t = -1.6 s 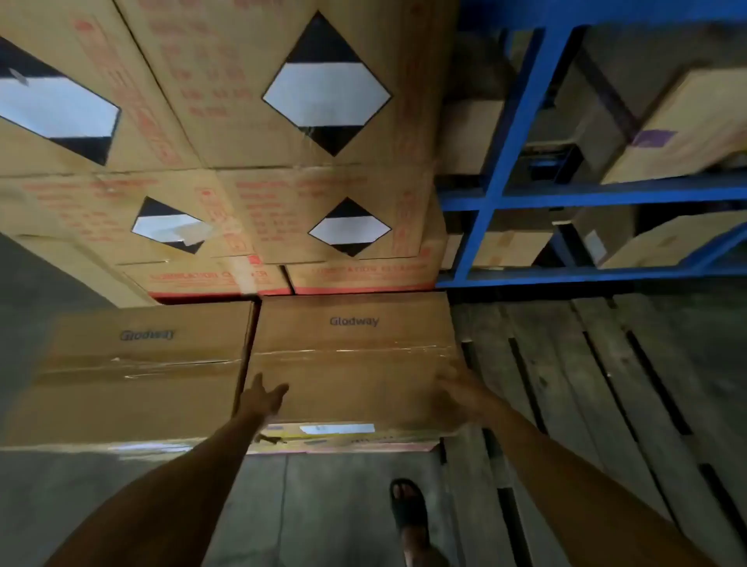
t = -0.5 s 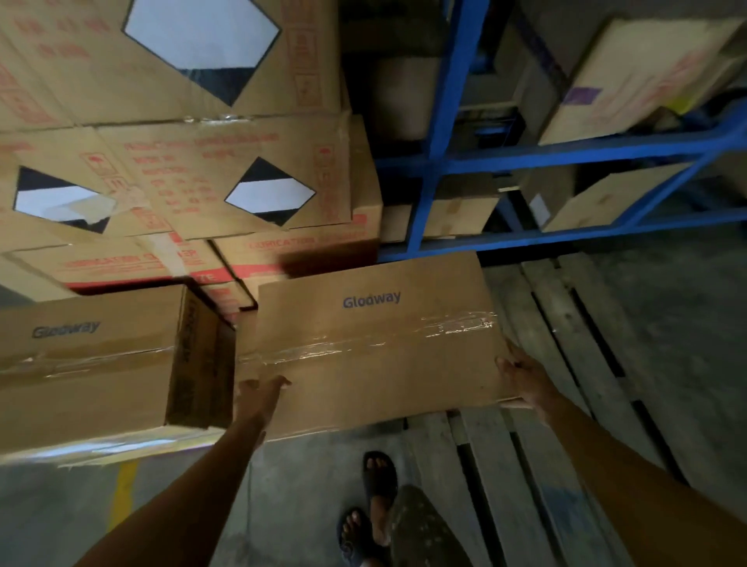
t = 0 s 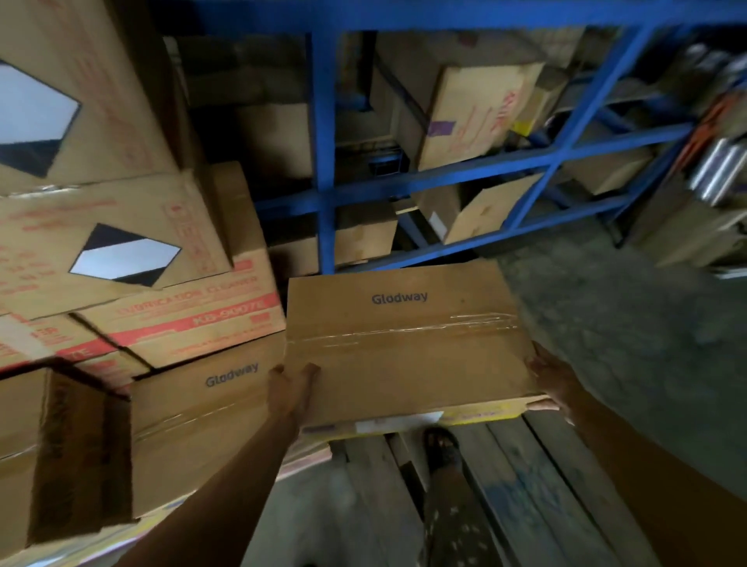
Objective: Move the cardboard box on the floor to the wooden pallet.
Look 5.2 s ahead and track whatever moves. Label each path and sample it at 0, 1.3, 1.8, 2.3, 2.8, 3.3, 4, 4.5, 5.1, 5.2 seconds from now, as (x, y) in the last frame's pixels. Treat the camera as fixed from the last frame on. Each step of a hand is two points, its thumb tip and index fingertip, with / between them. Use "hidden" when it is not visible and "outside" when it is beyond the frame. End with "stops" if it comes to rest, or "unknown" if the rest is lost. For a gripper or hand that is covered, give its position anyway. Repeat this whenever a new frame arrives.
Glodway cardboard box with yellow stripe: (406, 347) (366, 300) (377, 333) stops
Glodway cardboard box with blue stripe: (204, 415) (204, 415) (204, 415) (204, 415) (249, 408) (369, 362) (359, 280) (363, 282) (358, 277) (358, 277)
left hand: (316, 361)/(293, 365) (339, 322)/(317, 319) (363, 311)/(353, 304) (235, 415)/(208, 413) (212, 424)/(139, 453) (324, 374)/(297, 387) (353, 298)/(318, 282) (355, 299)/(328, 280) (290, 389)/(270, 385) (260, 421)/(240, 419)
right hand: (524, 357)/(527, 343) (418, 303)/(420, 289) (403, 305)/(402, 290) (319, 385)/(318, 354) (321, 388)/(325, 360) (442, 344)/(443, 327) (412, 272)/(414, 252) (410, 297)/(403, 266) (346, 367)/(340, 340) (328, 388)/(327, 359)

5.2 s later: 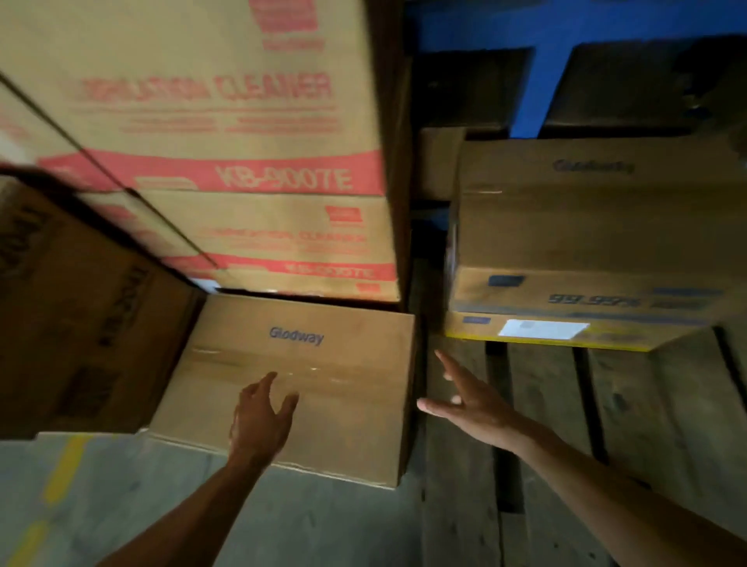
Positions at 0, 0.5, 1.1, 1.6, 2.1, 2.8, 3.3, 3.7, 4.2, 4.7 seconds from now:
Glodway cardboard box with pink stripe: (292, 383) (309, 377) (418, 413) (676, 493) outside outside (743, 295) outside stops
left hand: (294, 392)/(274, 373) (231, 429)/(178, 391) (276, 432)/(238, 425) (640, 485)/(569, 438) outside outside outside outside (690, 400)/(679, 381) (332, 434)/(321, 415)
right hand: (415, 404)/(437, 344) (355, 430)/(389, 377) (567, 522)/(586, 452) outside outside outside outside outside outside (431, 433)/(444, 392)

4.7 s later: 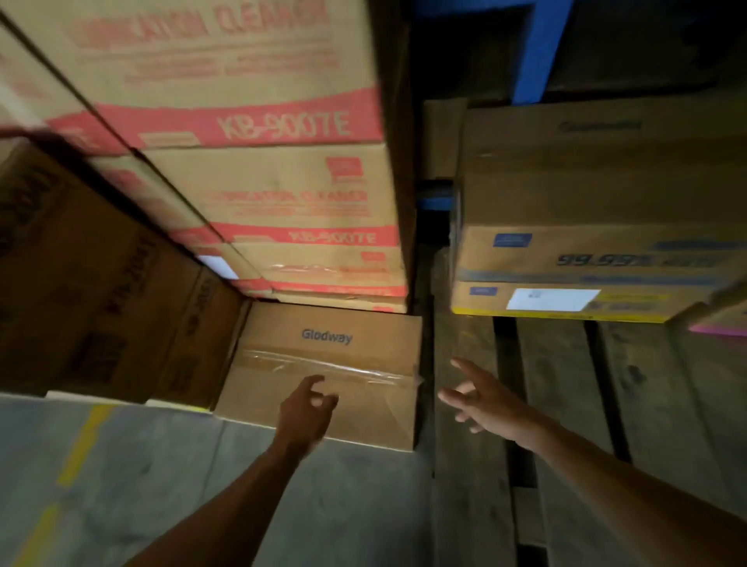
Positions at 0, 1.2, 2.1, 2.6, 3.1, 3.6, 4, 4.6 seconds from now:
Glodway cardboard box with torn label: (324, 372) (307, 391) (739, 471) outside outside outside outside outside
left hand: (336, 397)/(326, 381) (211, 416)/(189, 426) (533, 406)/(474, 385) outside outside outside outside outside
right hand: (435, 390)/(448, 354) (367, 422)/(399, 379) outside outside outside outside outside outside

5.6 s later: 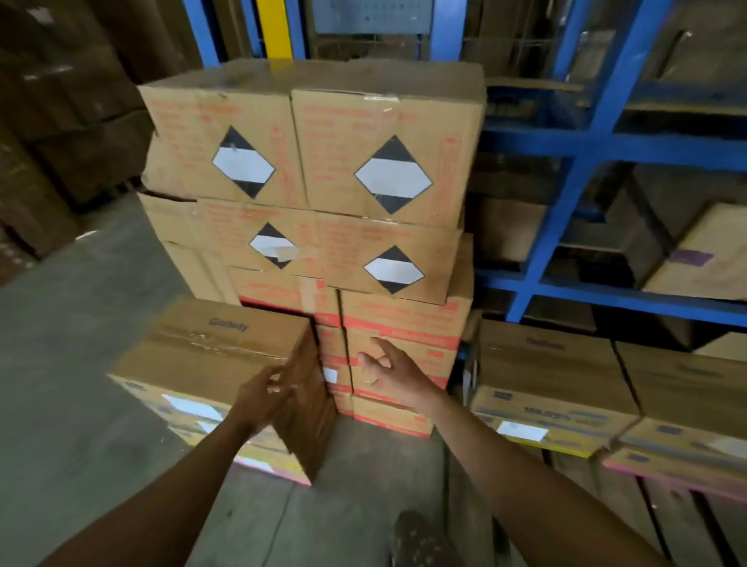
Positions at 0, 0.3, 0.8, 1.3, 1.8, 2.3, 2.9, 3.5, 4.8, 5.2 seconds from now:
taped Glodway cardboard box: (210, 357) (210, 357) (210, 357) (215, 355) (225, 368) (337, 443) (463, 484) (528, 493) (535, 481) (535, 481)
left hand: (296, 393)/(285, 376) (221, 375)/(212, 366) (169, 355)/(152, 351) (154, 345)/(135, 338) (163, 334)/(145, 337) (267, 381)/(254, 383) (395, 412)/(370, 399) (487, 450)/(459, 441) (479, 460)/(464, 439) (383, 425)/(381, 417)
right hand: (356, 352)/(369, 338) (280, 338)/(296, 333) (247, 341)/(271, 337) (249, 352)/(282, 364) (266, 380)/(285, 381) (399, 500)/(423, 502) outside (643, 528)/(650, 528) (555, 489)/(566, 468) (424, 434)/(436, 416)

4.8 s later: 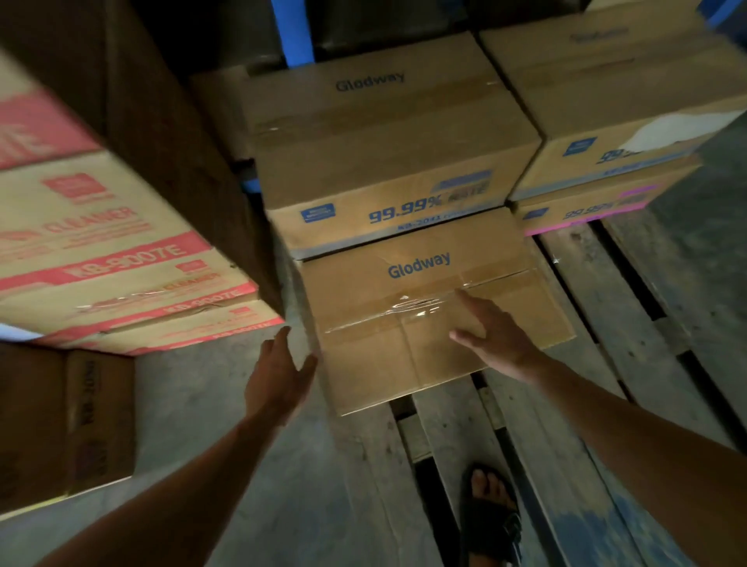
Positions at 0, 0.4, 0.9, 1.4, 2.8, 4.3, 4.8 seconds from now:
creased Glodway cardboard box: (33, 427) (33, 427) (33, 427) outside outside outside outside
left hand: (315, 350)/(284, 326) outside outside outside outside (653, 259)/(577, 252) (663, 257)/(621, 250)
right hand: (448, 332)/(458, 288) (49, 442)/(116, 351) outside outside outside outside outside

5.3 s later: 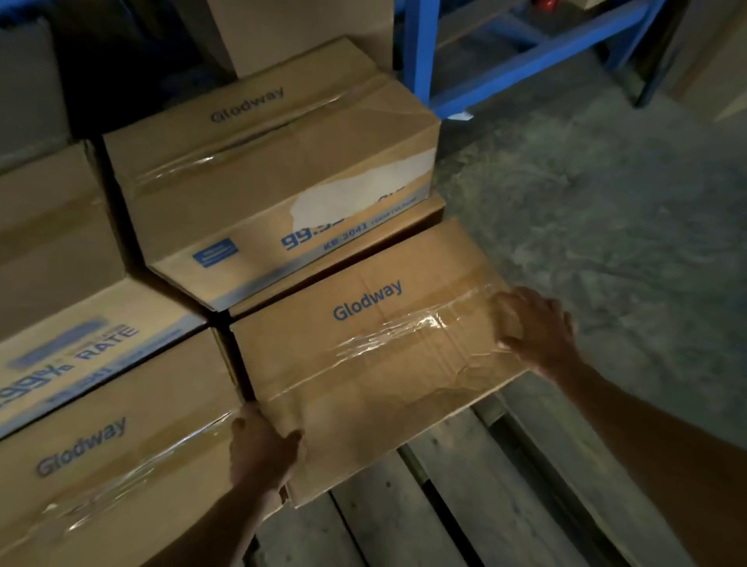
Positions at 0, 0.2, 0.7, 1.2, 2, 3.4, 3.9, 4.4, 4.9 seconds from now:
creased Glodway cardboard box: (379, 351) (384, 349) (376, 331) stops
left hand: (302, 433)/(261, 411) (347, 462)/(299, 387) (342, 478)/(315, 379) (211, 454)/(194, 391) unknown
right hand: (497, 343)/(494, 293) (503, 352)/(551, 339) (471, 368)/(502, 342) (312, 396)/(318, 379) unknown

